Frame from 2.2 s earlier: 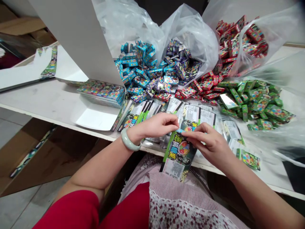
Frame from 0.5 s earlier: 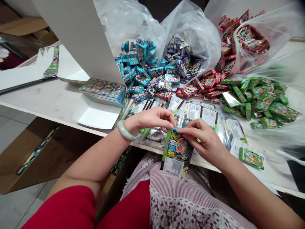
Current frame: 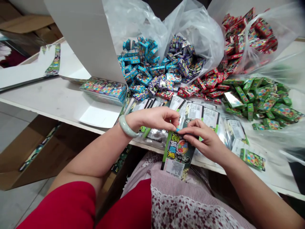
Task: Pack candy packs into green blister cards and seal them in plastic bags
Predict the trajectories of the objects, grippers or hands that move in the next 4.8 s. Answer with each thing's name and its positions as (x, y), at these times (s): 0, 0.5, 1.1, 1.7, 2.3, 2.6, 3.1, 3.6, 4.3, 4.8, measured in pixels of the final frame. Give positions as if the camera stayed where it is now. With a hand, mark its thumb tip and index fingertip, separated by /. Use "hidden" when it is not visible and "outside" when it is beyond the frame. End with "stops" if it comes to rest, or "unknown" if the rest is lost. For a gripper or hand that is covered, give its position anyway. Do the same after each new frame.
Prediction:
green and black candy card package: (178, 155) (179, 155) (180, 154) (184, 152) (182, 148) (186, 150) (193, 153) (185, 155) (184, 157) (64, 72)
left hand: (174, 130)/(175, 131) (177, 131)/(177, 133) (177, 139)/(178, 127) (175, 133)/(177, 127) (177, 127)/(177, 124) unknown
right hand: (186, 136)/(176, 133) (188, 135)/(181, 130) (189, 135)/(184, 134) (196, 134)/(196, 136) (267, 143)/(259, 141) (261, 149)/(257, 149) (254, 141)/(250, 144) (189, 129)/(193, 133) (186, 132)/(188, 133) (194, 124)/(188, 120)

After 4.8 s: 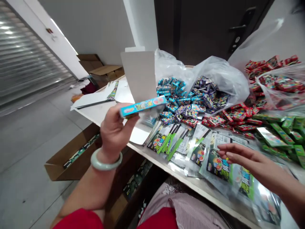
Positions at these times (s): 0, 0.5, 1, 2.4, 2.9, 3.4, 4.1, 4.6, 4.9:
green and black candy card package: (143, 108) (152, 114) (154, 112) stops
green and black candy card package: (217, 159) (217, 159) (221, 160) (208, 154) (213, 181) (215, 194) (216, 194) (214, 200) (215, 200)
left hand: (138, 119)/(132, 108) (160, 122)/(162, 113) (213, 164)/(216, 144) (204, 164)/(205, 162) (210, 157)/(205, 138) (212, 158)/(212, 159) (220, 159)/(216, 157) (214, 170)/(216, 169) (216, 172)/(223, 173)
right hand: (224, 154)/(216, 150) (227, 151)/(223, 146) (227, 138)/(229, 138) (222, 167)/(219, 160) (235, 175)/(247, 159) (245, 177)/(240, 176) (236, 168)/(237, 169) (239, 183)/(237, 182) (245, 185)/(245, 182)

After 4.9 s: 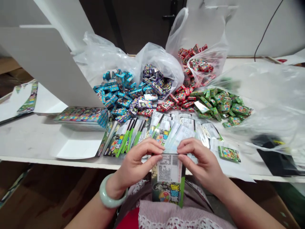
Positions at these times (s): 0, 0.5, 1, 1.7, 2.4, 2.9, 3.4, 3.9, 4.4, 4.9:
green and black candy card package: (168, 179) hidden hidden (170, 174) (168, 172) (146, 139) (148, 136) (148, 136) (148, 136) (153, 137)
green candy pack: hidden hidden hidden hidden hidden (209, 110) (213, 113) (170, 145) (171, 144) (186, 127)
right hand: (182, 156)/(180, 155) (226, 136)/(221, 135) (234, 143)/(233, 145) (167, 143)/(172, 147) (164, 145)/(166, 145) (209, 111)/(207, 109) (220, 109)/(218, 112) (178, 150)/(170, 150) (174, 158)/(169, 135) (184, 138)/(186, 123)

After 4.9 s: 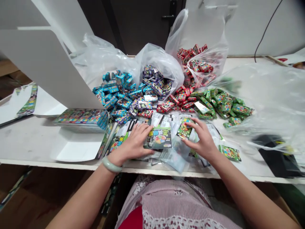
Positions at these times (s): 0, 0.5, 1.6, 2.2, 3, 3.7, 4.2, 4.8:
green and black candy card package: (152, 138) (152, 144) (139, 140) (148, 142) (132, 142) (126, 137) (138, 141) (141, 145)
green candy pack: (185, 128) (177, 145) hidden hidden hidden hidden hidden hidden
red candy pack: hidden hidden (169, 103) (167, 137) hidden hidden hidden hidden
purple candy pack: hidden hidden hidden hidden (140, 105) (160, 126) (158, 133) (158, 137)
left hand: (154, 152)/(155, 127) (151, 157)/(153, 131) (140, 149)/(134, 126) (147, 153)/(143, 129) (132, 151)/(122, 129) (130, 147)/(118, 126) (137, 155)/(131, 130) (140, 158)/(135, 132)
right hand: (183, 139)/(185, 125) (181, 157)/(171, 141) (166, 104)/(170, 98) (165, 133)/(162, 125) (142, 109)/(142, 104) (157, 129)/(158, 117) (164, 141)/(152, 125) (166, 145)/(151, 134)

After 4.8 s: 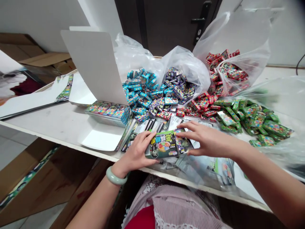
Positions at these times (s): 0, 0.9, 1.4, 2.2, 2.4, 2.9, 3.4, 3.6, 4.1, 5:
green and black candy card package: (158, 145) (159, 141) (160, 141) (135, 139) (138, 137) (143, 140) (156, 144) (160, 149) (165, 149) (174, 180)
purple candy pack: (182, 142) (178, 134) hidden hidden hidden hidden hidden hidden hidden hidden
blue candy pack: hidden hidden hidden (152, 95) (167, 109) (179, 129) (180, 139) (181, 147) hidden hidden
left hand: (158, 159)/(157, 132) (158, 157)/(154, 130) (159, 155)/(155, 130) (137, 151)/(127, 128) (139, 148)/(131, 127) (146, 152)/(139, 130) (155, 159)/(152, 132) (158, 164)/(157, 135) (164, 157)/(160, 138) (167, 163)/(166, 151)
right hand: (188, 152)/(175, 138) (181, 142)/(179, 140) (176, 139)/(171, 127) (155, 91)/(155, 92) (172, 102)/(171, 103) (179, 141)/(178, 127) (185, 149)/(176, 132) (184, 158)/(173, 138) (181, 147)/(177, 137) (188, 158)/(183, 155)

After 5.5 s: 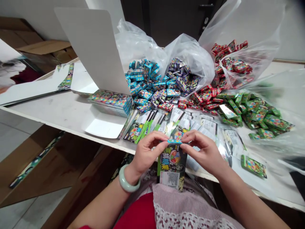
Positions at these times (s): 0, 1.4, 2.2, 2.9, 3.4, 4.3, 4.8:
green and black candy card package: (172, 165) (187, 156) (185, 157) (175, 160) (172, 161) (114, 102) (127, 99)
stack of clear plastic bags: (196, 156) (196, 156) (196, 156) (196, 156) (196, 156) (196, 156) (196, 145)
left hand: (168, 142)/(168, 142) (164, 138)/(167, 136) (168, 135)/(169, 133) (172, 138)/(173, 140) (176, 143)/(172, 137) (112, 109)/(118, 104) (193, 140)/(194, 132)
right hand: (182, 146)/(183, 144) (189, 147)/(188, 135) (261, 149)/(258, 152) (178, 135)/(179, 139) (175, 138)/(176, 138) (203, 145)/(198, 145) (203, 154)/(202, 145)

